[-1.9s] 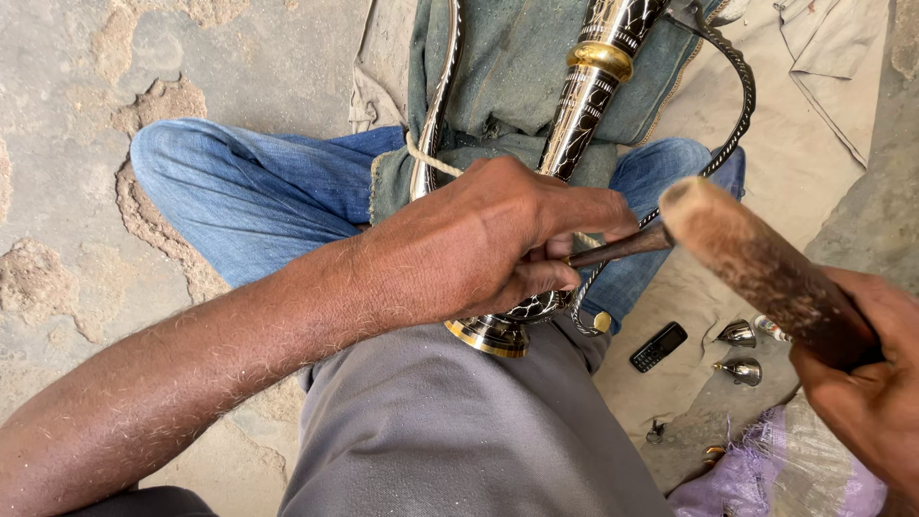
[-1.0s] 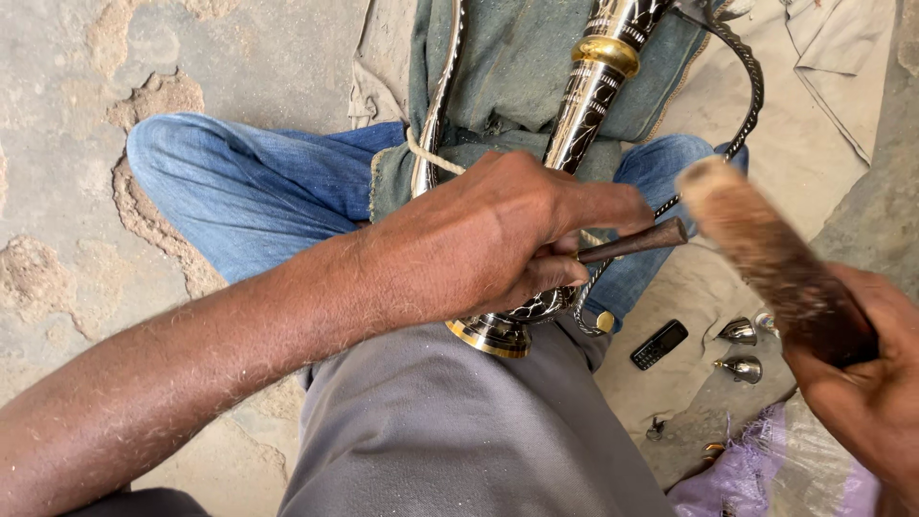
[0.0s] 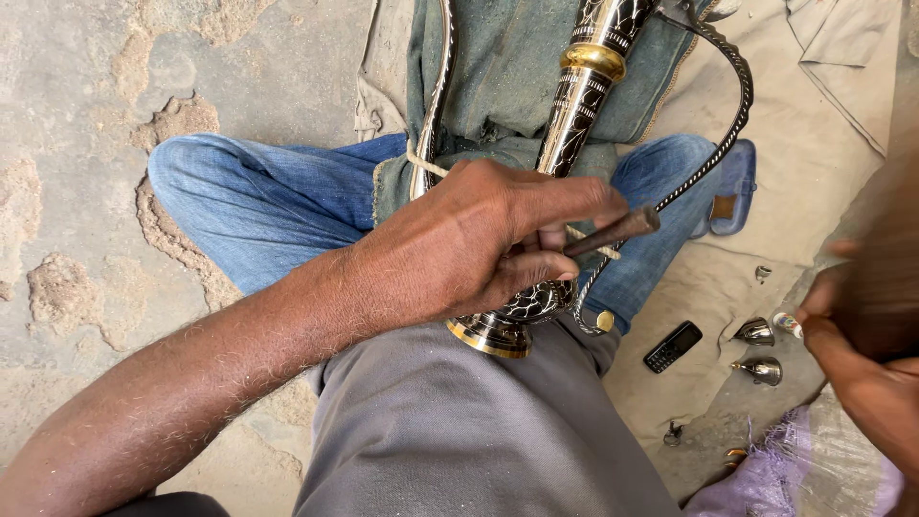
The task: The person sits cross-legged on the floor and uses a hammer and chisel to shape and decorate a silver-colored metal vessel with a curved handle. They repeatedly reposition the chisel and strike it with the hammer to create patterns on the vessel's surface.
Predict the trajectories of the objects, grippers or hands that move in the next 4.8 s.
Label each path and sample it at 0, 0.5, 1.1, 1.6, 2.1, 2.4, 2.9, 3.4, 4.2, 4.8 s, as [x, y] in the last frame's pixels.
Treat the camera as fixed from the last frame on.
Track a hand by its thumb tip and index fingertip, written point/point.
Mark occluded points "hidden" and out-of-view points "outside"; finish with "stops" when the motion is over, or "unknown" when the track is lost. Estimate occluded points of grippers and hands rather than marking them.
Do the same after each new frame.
metal chisel: [609, 234] [593, 207] [284, 150] [364, 69] outside outside outside outside outside outside
wooden stick mallet: [887, 258] [777, 314] [645, 211] [640, 247] [692, 230] [913, 200] [918, 156] outside outside outside
left hand: [578, 276]/[617, 215] [568, 248]/[613, 177] [298, 171]/[282, 133] [390, 135]/[381, 98] [599, 48]/outside [598, 40]/outside [593, 31]/outside [597, 32]/outside [595, 29]/outside [597, 14]/outside
right hand: [811, 321]/[829, 278] [758, 262]/[785, 234] [601, 209]/[631, 195] [605, 258]/[617, 243] [648, 247]/[667, 230] [766, 230]/[832, 161] outside outside outside outside

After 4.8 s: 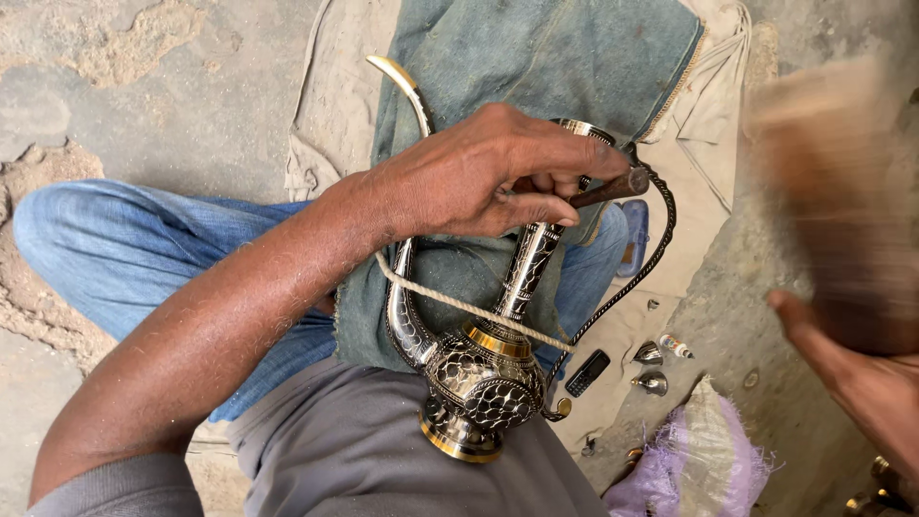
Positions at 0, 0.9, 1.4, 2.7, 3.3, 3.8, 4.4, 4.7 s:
metal chisel: [606, 191] [610, 173] [615, 170] [614, 174] [562, 80] [605, 171] [607, 170] [615, 176]
wooden stick mallet: [847, 215] [805, 215] [883, 193] [832, 175] [794, 222] [857, 285] [890, 296] [776, 195]
left hand: [577, 224]/[623, 164] [580, 217]/[612, 155] [587, 211]/[625, 145] [580, 214]/[625, 147] [555, 145]/[567, 74] [573, 214]/[610, 153] [575, 216]/[613, 143] [582, 212]/[619, 147]
right hand: [818, 312]/[825, 337] [808, 301]/[825, 250] [806, 314]/[811, 281] [832, 336]/[814, 291] [727, 291]/[757, 263] [780, 308]/[835, 253] [835, 269]/[872, 235] [798, 276]/[822, 231]

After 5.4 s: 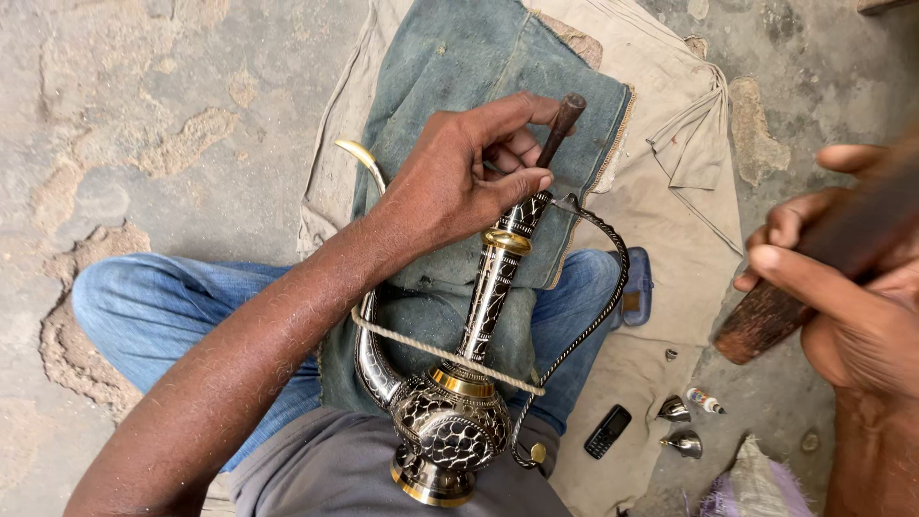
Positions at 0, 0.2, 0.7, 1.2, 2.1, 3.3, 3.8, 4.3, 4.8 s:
metal chisel: [559, 132] [552, 124] [588, 135] [585, 129] [584, 129] [575, 132] [575, 136] [574, 151] [559, 151]
wooden stick mallet: [833, 247] [852, 196] [821, 108] [845, 72] [766, 95] [788, 94] [789, 90] [695, 121] [805, 110]
left hand: [549, 183]/[566, 117] [554, 173]/[560, 112] [563, 181]/[591, 107] [565, 170]/[591, 96] [559, 170]/[584, 100] [553, 177]/[574, 108] [556, 178]/[576, 101] [552, 191]/[574, 124] [543, 195]/[556, 127]
right hand: [772, 260]/[821, 182] [754, 232]/[773, 214] [744, 165]/[792, 55] [732, 141]/[783, 50] [724, 175]/[753, 61] [723, 176]/[751, 84] [722, 168]/[761, 57] [709, 225]/[737, 114] [772, 219]/[806, 115]

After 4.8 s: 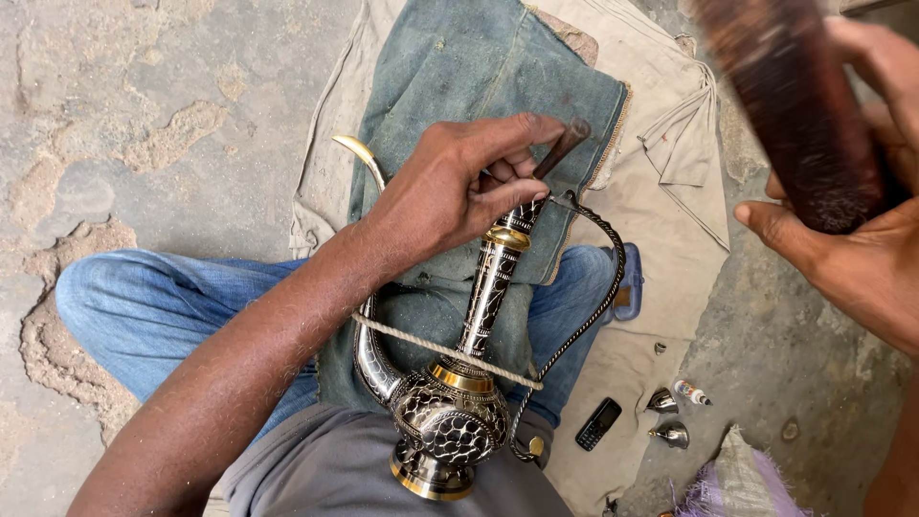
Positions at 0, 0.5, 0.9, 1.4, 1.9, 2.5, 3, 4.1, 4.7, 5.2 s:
wooden stick mallet: [794, 112] [656, 98] [728, 70] [737, 78] [821, 59] [738, 70] [840, 232] [719, 150] [847, 167] [873, 220]
left hand: [544, 192]/[558, 125] [543, 186]/[560, 116] [542, 188]/[566, 113] [543, 188]/[564, 112] [542, 188]/[569, 107] [536, 190]/[565, 122] [543, 180]/[570, 109] [537, 187]/[570, 116] [538, 181]/[572, 112] [532, 178]/[568, 107]
right hand: [762, 217]/[796, 117] [721, 199]/[701, 97] [695, 183]/[717, 55] [695, 174]/[729, 39] [707, 145]/[777, 12] [684, 188]/[714, 59] [797, 226]/[861, 148] [773, 262]/[780, 184] [787, 248]/[771, 203] [806, 230]/[807, 193]

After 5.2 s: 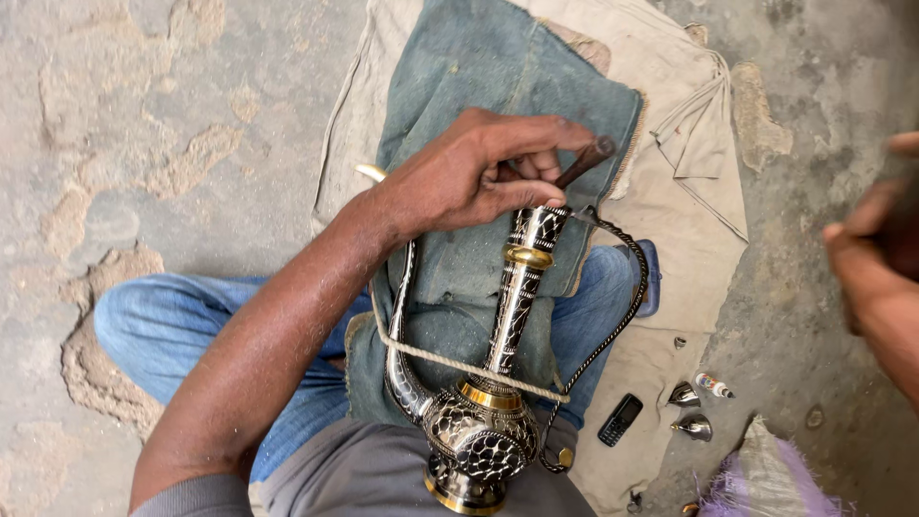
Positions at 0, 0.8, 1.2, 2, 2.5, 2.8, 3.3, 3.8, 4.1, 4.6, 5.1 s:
metal chisel: [582, 164] [575, 165] [569, 166] [591, 165] [607, 179] [608, 182] [608, 185] [553, 176] [549, 173] [559, 175] [563, 183]
wooden stick mallet: [905, 230] [889, 135] [915, 234] [866, 207] [835, 190] [750, 212] [872, 196] [880, 201] [760, 164] [748, 166] [757, 210]
left hand: [562, 203]/[596, 135] [556, 205]/[586, 140] [554, 205]/[583, 138] [573, 209]/[594, 146] [585, 217]/[623, 149] [582, 219]/[623, 150] [582, 218]/[624, 153] [551, 222]/[559, 159] [549, 222]/[547, 154] [555, 219]/[559, 153] [555, 225]/[563, 160]
right hand: [836, 240]/[836, 203] [850, 249]/[869, 212] [849, 247]/[874, 216] [862, 277]/[897, 262] [825, 284]/[863, 218] [811, 301]/[823, 269] [792, 293]/[822, 261] [815, 283]/[842, 241] [824, 250]/[849, 203] [804, 200]/[817, 150] [804, 239]/[820, 199]

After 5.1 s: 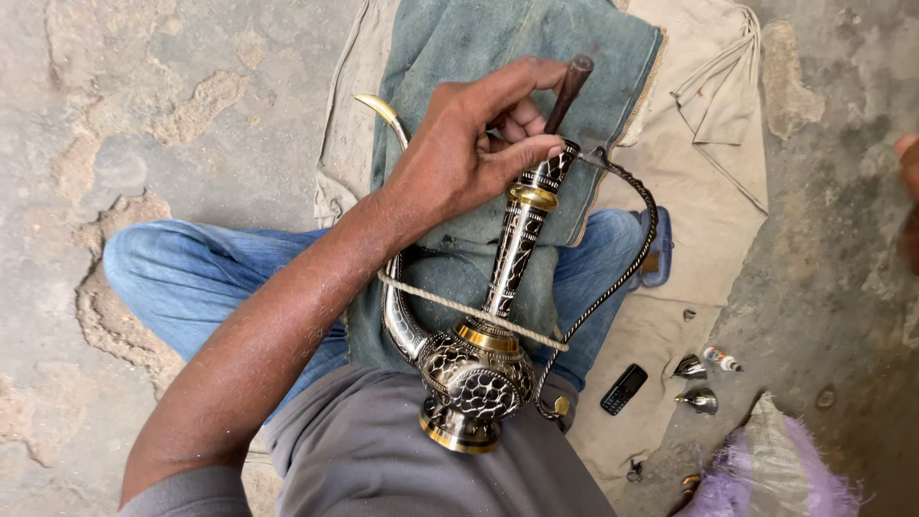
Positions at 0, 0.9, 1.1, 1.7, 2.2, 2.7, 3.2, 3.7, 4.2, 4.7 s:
metal chisel: [566, 96] [587, 194] [587, 193] [580, 188] [584, 188] [580, 192] [584, 190] [589, 201] [586, 187] [587, 188]
wooden stick mallet: [775, 141] [783, 216] [717, 184] [699, 189] [712, 183] [705, 205] [787, 196] [691, 219] [719, 177] [787, 192]
left hand: [557, 146]/[566, 68] [576, 229]/[592, 175] [574, 228]/[591, 170] [568, 223]/[583, 165] [571, 228]/[591, 168] [569, 228]/[583, 169] [572, 230]/[589, 172] [578, 236]/[593, 179] [574, 228]/[593, 169] [571, 226]/[593, 171]
right hand: [824, 166]/[844, 118] [706, 287]/[720, 284] [717, 259]/[714, 225] [726, 248]/[740, 184] [733, 248]/[735, 195] [739, 251]/[716, 209] [738, 250]/[736, 204] [729, 268]/[733, 233] [717, 256]/[726, 234] [729, 255]/[739, 246]

